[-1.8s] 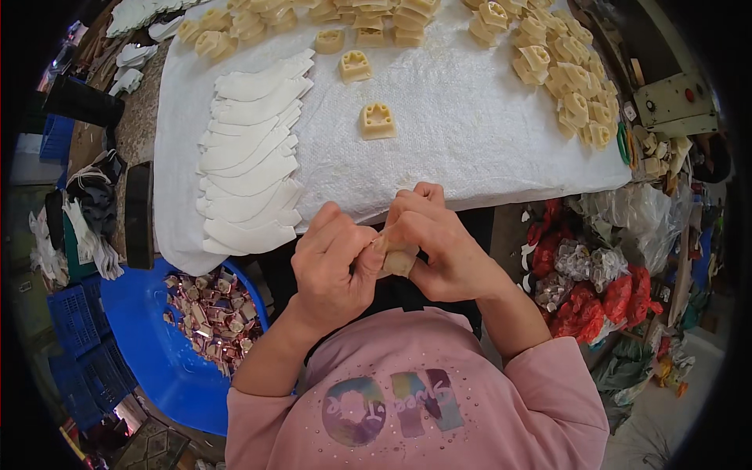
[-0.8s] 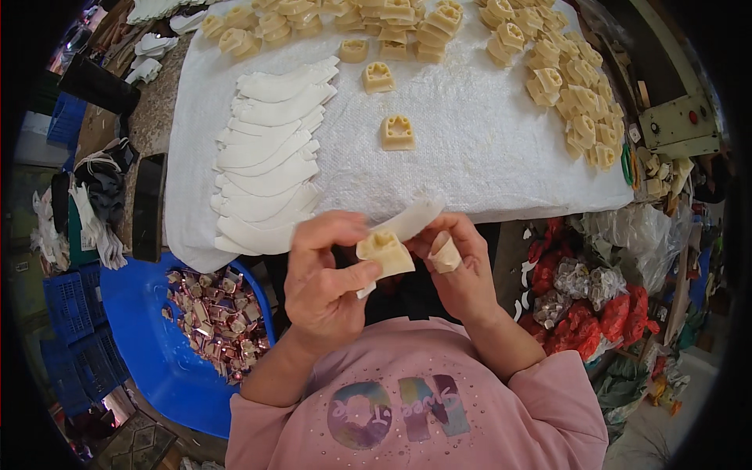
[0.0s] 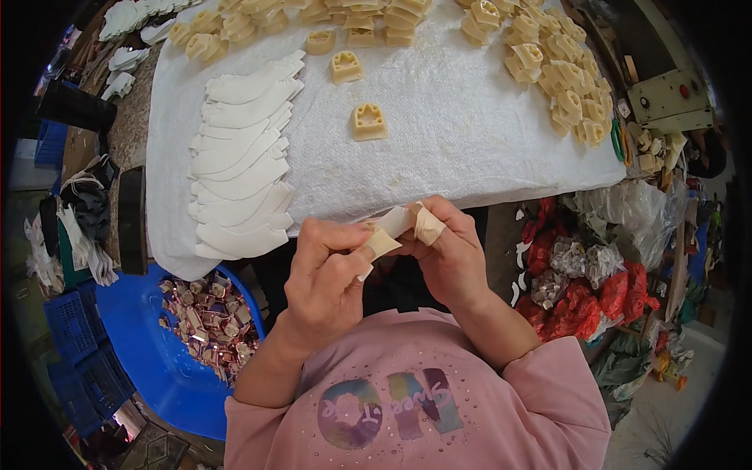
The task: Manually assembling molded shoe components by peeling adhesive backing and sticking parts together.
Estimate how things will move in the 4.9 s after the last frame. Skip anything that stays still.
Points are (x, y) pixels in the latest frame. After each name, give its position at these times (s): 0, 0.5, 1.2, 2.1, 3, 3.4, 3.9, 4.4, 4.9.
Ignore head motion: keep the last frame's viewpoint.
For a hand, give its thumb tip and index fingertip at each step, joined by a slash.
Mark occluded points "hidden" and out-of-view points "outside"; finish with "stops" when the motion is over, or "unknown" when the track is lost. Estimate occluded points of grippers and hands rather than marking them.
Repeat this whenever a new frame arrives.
beige molded shoe heel: (380, 241) (380, 237) (386, 242) (383, 237) (388, 240) (371, 229) (376, 240) (378, 258) (374, 248)
curved white and metallic pink strip: (392, 222) (392, 231) (398, 236) (391, 220) (384, 230) (371, 219) (357, 244) (366, 237) (368, 243)
left hand: (371, 259)/(369, 251) (364, 247)/(362, 243) (375, 246)/(356, 234) (375, 237)/(368, 225) (371, 237)/(369, 230) (369, 245)/(360, 239) (338, 244)/(352, 186) (347, 255)/(363, 194) (359, 261)/(355, 196)
right hand: (425, 216)/(395, 216) (420, 233)/(383, 231) (387, 210)/(370, 199) (390, 242)/(391, 228) (387, 253)/(392, 238) (384, 263)/(384, 240) (387, 252)/(379, 208) (379, 234)/(360, 217) (363, 251)/(341, 241)

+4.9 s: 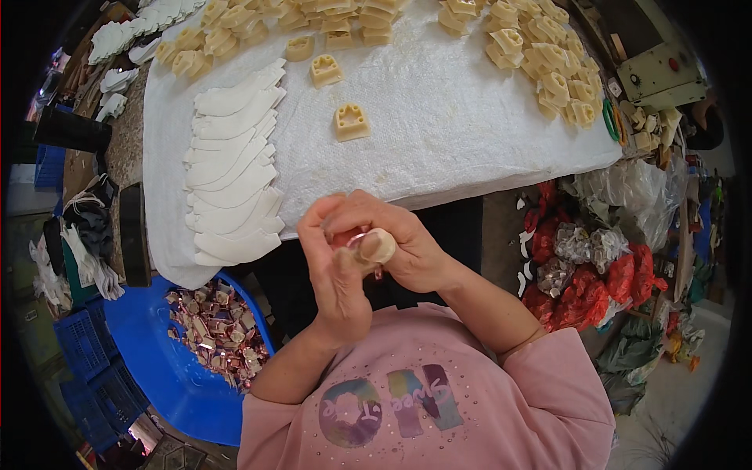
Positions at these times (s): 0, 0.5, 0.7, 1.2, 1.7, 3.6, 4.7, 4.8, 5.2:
beige molded shoe heel: (362, 244) (355, 229) (350, 225) (374, 232) (377, 241) (196, 288) hidden hidden hidden
curved white and metallic pink strip: (355, 240) (341, 216) (336, 210) (365, 253) (379, 264) (193, 273) hidden hidden hidden
left hand: (344, 257)/(341, 194) (308, 230)/(329, 174) (310, 230)/(319, 168) (383, 253)/(357, 203) (390, 245)/(362, 219) (213, 284)/(187, 278) (252, 261)/(242, 246) (258, 257)/(249, 242) (258, 247)/(250, 240)
right hand: (351, 248)/(330, 240) (371, 224)/(337, 205) (378, 214)/(367, 180) (387, 196)/(375, 210) (389, 212)/(375, 216) (310, 228)/(287, 207) (272, 227)/(263, 227) (271, 228)/(265, 227) (282, 215)/(259, 219)

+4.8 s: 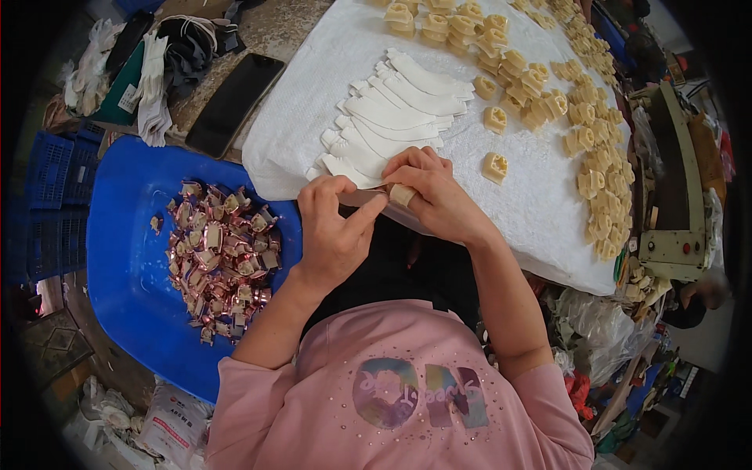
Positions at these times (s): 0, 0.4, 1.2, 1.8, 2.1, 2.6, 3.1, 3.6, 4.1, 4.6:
beige molded shoe heel: (495, 167) (495, 167) (495, 167) (495, 167) (495, 167) (497, 157) (514, 163) (506, 258) (502, 271) (496, 225)
curved white and metallic pink strip: (362, 195) (361, 196) (451, 89) (510, 131) (439, 208) (439, 203) (448, 206) (466, 221) (480, 250) (482, 209)
left hand: (361, 212)/(381, 196) (366, 204)/(379, 194) (357, 212)/(367, 209) (338, 134)/(340, 135) (433, 201)/(452, 201) (418, 193)/(436, 184) (425, 195)/(447, 190) (451, 219)/(470, 211) (471, 254)/(488, 239) (464, 215)/(469, 203)
right hand: (396, 197)/(388, 192) (408, 194)/(389, 183) (486, 105)/(473, 105) (526, 163)/(524, 157) (479, 232)/(473, 220) (495, 179)/(495, 152) (513, 175)/(521, 152) (495, 256)/(524, 243) (493, 267)/(525, 267) (491, 237)/(513, 225)

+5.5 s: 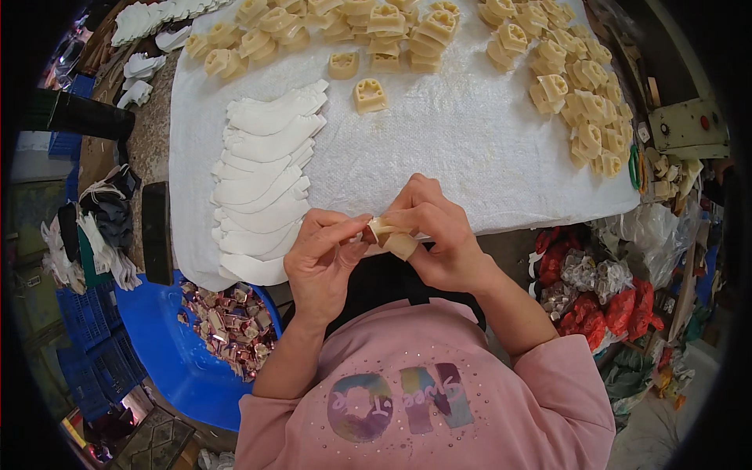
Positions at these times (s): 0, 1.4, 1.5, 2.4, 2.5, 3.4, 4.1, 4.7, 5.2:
beige molded shoe heel: (383, 230) (392, 257) (396, 255) (388, 266) (387, 258) (401, 244) (401, 256) (408, 276) (384, 249)
curved white and metallic pink strip: (374, 224) (404, 239) (406, 238) (398, 247) (389, 248) (385, 243) (382, 280) (414, 293) (384, 236)
left hand: (367, 241)/(363, 213) (381, 269)/(380, 271) (382, 268)/(383, 268) (382, 267)/(380, 278) (380, 261)/(377, 268) (395, 245)/(382, 235) (376, 262)/(391, 207) (375, 274)/(389, 200) (361, 237)/(359, 189)
right hand: (393, 239)/(385, 229) (440, 237)/(416, 227) (439, 240)/(416, 229) (397, 266)/(380, 221) (392, 248)/(380, 210) (400, 235)/(400, 230) (402, 268)/(401, 212) (389, 238)/(380, 242) (395, 251)/(369, 221)

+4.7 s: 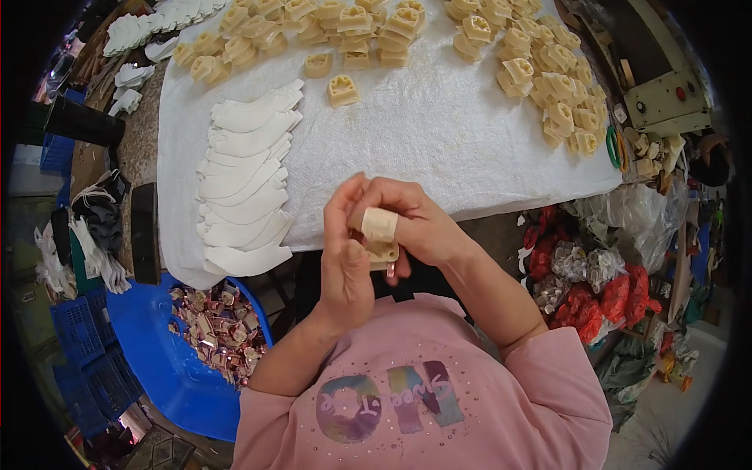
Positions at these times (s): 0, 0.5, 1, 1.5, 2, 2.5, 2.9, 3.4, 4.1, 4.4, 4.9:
beige molded shoe heel: (381, 250) (356, 227) (350, 218) (361, 211) (367, 233) (364, 232) (364, 229) (358, 228) (194, 293) hidden hidden
curved white and metallic pink strip: (390, 269) (356, 215) (335, 209) (371, 226) (360, 253) (375, 252) (365, 201) (359, 199) (197, 280) hidden hidden
curved white and metallic pink strip: (247, 262) (247, 262) (247, 262) (247, 262) (247, 262) (247, 262) (247, 262) (247, 262) (247, 262) (234, 262) (237, 163)
left hand: (344, 243)/(361, 181) (334, 216)/(332, 174) (285, 213)/(336, 164) (380, 236)/(357, 192) (373, 243)/(362, 210) (389, 231)/(353, 220) (387, 224)/(350, 219) (377, 218)/(341, 220) (208, 286)/(183, 287) (197, 312)/(171, 310) (261, 260)/(251, 238)
right hand: (361, 216)/(354, 223) (368, 228)/(341, 200) (382, 201)/(350, 185) (377, 209)/(373, 193) (378, 213)/(379, 209) (374, 203)/(360, 204) (382, 204)/(356, 199) (367, 208)/(349, 198) (302, 268)/(276, 242) (285, 262)/(256, 251) (280, 179)/(271, 167)

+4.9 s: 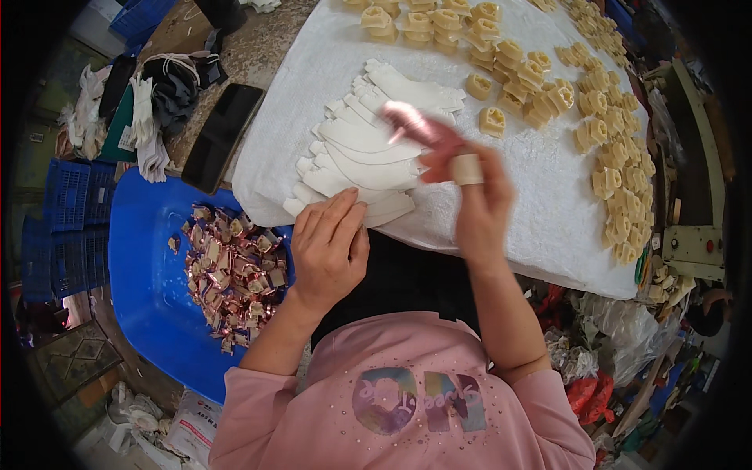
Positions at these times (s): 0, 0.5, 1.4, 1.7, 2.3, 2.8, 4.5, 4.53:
beige molded shoe heel: (492, 121) (492, 121) (487, 122) (525, 131) (483, 240) (474, 236) (468, 257) (475, 253)
curved white and metallic pink strip: (424, 130) (433, 194) (441, 205) (439, 205) (460, 204) (455, 215) (470, 247) (478, 247)
left hand: (355, 225)/(363, 200) (410, 182)/(434, 176) (415, 196)/(440, 188) (417, 202)/(437, 192) (450, 215)/(471, 206) (448, 218)/(466, 209) (471, 246)/(462, 239) (474, 248)/(467, 242)
right hand: (440, 167)/(436, 152) (485, 191)/(485, 167) (499, 136)/(493, 112) (523, 144)/(530, 126) (483, 237)/(511, 230) (478, 241)/(496, 230) (472, 264)/(469, 251) (474, 261)/(474, 246)

